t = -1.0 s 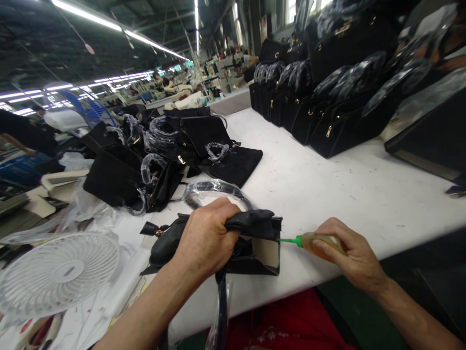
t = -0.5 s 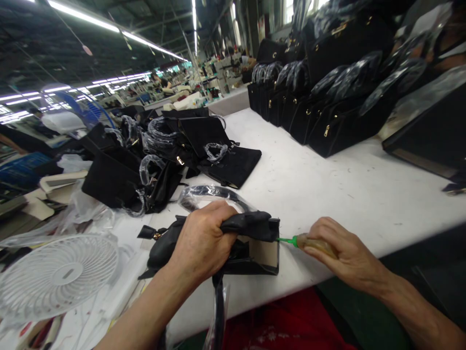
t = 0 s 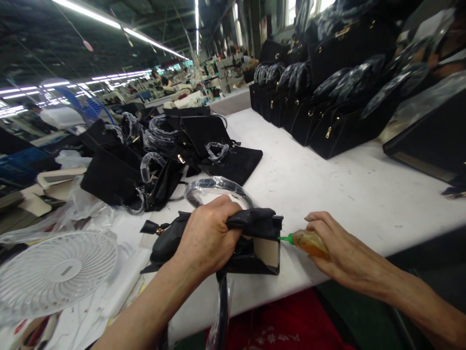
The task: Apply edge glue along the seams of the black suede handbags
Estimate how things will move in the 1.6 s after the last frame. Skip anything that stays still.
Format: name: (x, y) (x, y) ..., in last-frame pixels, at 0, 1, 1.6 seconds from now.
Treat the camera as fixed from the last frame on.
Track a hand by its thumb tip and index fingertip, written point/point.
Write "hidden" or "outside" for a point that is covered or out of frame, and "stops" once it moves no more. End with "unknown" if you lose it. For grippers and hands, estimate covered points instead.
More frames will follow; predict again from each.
amber glue bottle with green nozzle: (312, 243) (322, 238) (320, 250)
left hand: (237, 218)/(236, 231) (233, 226)/(240, 232) (232, 226)/(241, 231)
right hand: (316, 252)/(303, 233) (313, 237)/(322, 219) (312, 247)/(320, 246)

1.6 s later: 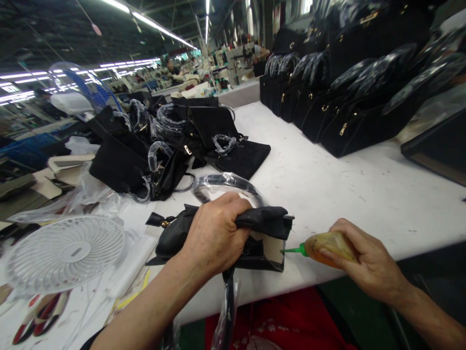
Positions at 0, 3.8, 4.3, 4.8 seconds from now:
black suede handbag: (225, 240) hidden hidden (232, 261)
amber glue bottle with green nozzle: (328, 249) (327, 262) (331, 268) (332, 271)
right hand: (320, 246)/(327, 245) (320, 255)/(330, 260) (323, 256)/(329, 261) (330, 261)/(329, 262)

